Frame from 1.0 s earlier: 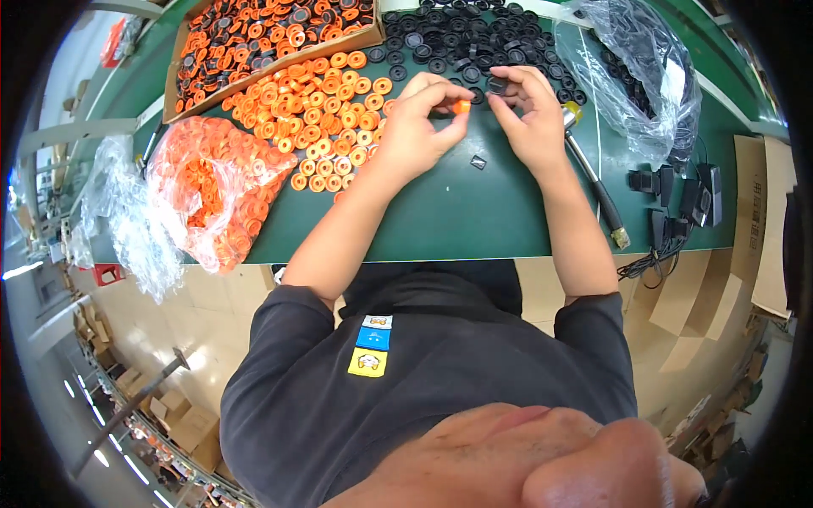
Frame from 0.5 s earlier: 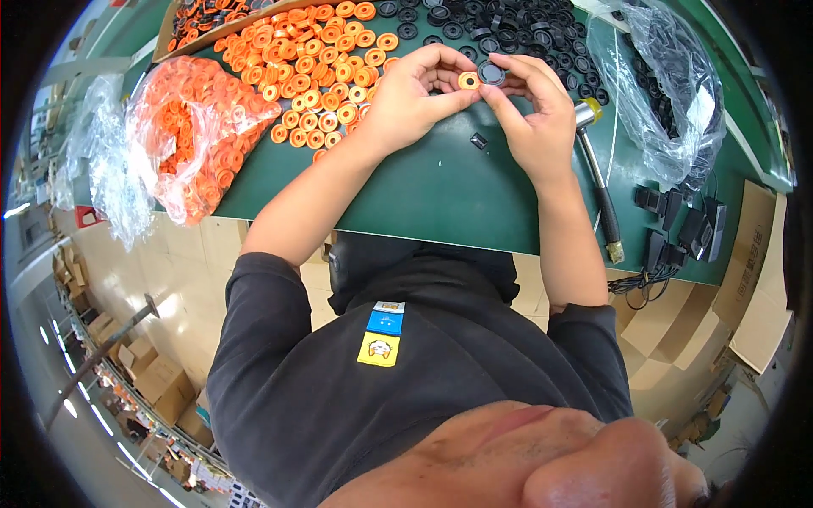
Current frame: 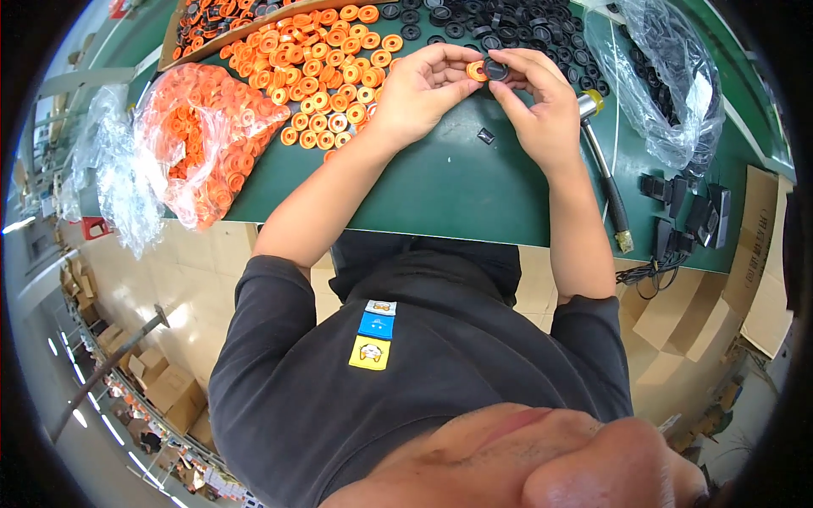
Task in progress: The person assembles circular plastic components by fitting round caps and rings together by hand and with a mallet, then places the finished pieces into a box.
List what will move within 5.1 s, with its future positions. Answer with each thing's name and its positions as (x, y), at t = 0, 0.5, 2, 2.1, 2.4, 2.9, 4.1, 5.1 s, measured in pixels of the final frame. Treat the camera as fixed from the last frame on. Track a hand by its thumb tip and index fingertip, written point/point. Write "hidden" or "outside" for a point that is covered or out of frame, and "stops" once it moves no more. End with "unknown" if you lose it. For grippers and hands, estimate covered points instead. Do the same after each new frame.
orange plastic ring: (476, 71) (477, 77) hidden hidden hidden (483, 78) (489, 112) hidden
black round cap: (495, 70) (489, 76) (482, 86) (482, 85) (481, 90) (483, 87) (485, 114) hidden
yellow and black mallet: (603, 166) (603, 166) (603, 166) (603, 166) (603, 166) (603, 166) (589, 144) (538, 165)
left hand: (476, 87)/(478, 61) (475, 88)/(482, 64) (469, 92)/(475, 72) (470, 91)/(476, 73) (470, 86)/(476, 73) (476, 86)/(477, 72) (488, 116)/(490, 107) (472, 86)/(480, 77)
right hand: (492, 86)/(492, 54) (491, 92)/(490, 62) (484, 100)/(482, 73) (484, 100)/(482, 72) (483, 102)/(479, 71) (485, 88)/(479, 72) (588, 131)/(601, 114) (538, 199)/(543, 156)

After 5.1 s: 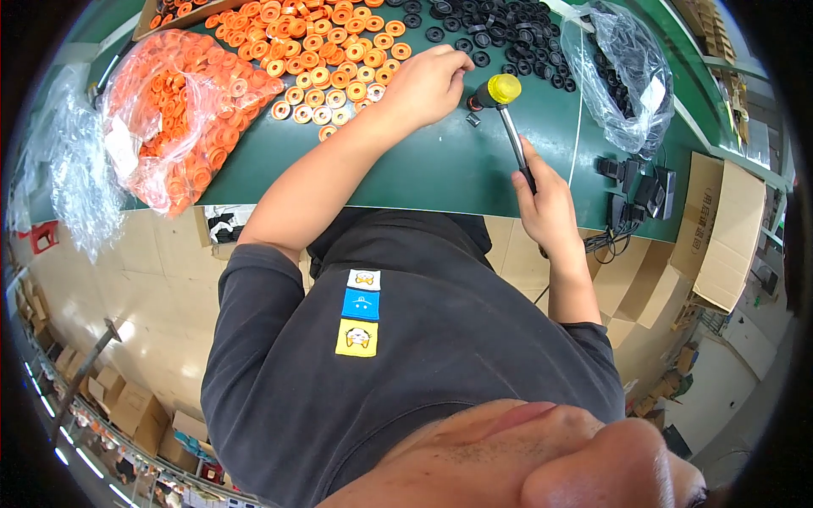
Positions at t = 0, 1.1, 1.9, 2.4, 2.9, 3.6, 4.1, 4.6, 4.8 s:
yellow and black mallet: (517, 146) (535, 170) (562, 154) stops
orange plastic ring: hidden hidden hidden (451, 43) (457, 59) (472, 68) (473, 69) (471, 72) hidden
black round cap: (480, 58) (480, 58) (474, 58) (472, 59) (489, 73) (491, 69) (488, 69) (481, 72) (479, 72)
left hand: (460, 74)/(467, 66) (470, 108)/(474, 93) (401, 58)/(401, 40) (451, 56)/(455, 42) (455, 66)/(461, 50) (472, 78)/(476, 58) stops
right hand: (516, 175)/(522, 139) (536, 182)/(534, 157) (474, 83)/(473, 59) (471, 81)/(475, 63) (493, 72)/(492, 60) (484, 81)/(490, 54) (484, 79)/(491, 57) (476, 85)/(484, 61) (475, 85)/(484, 61)

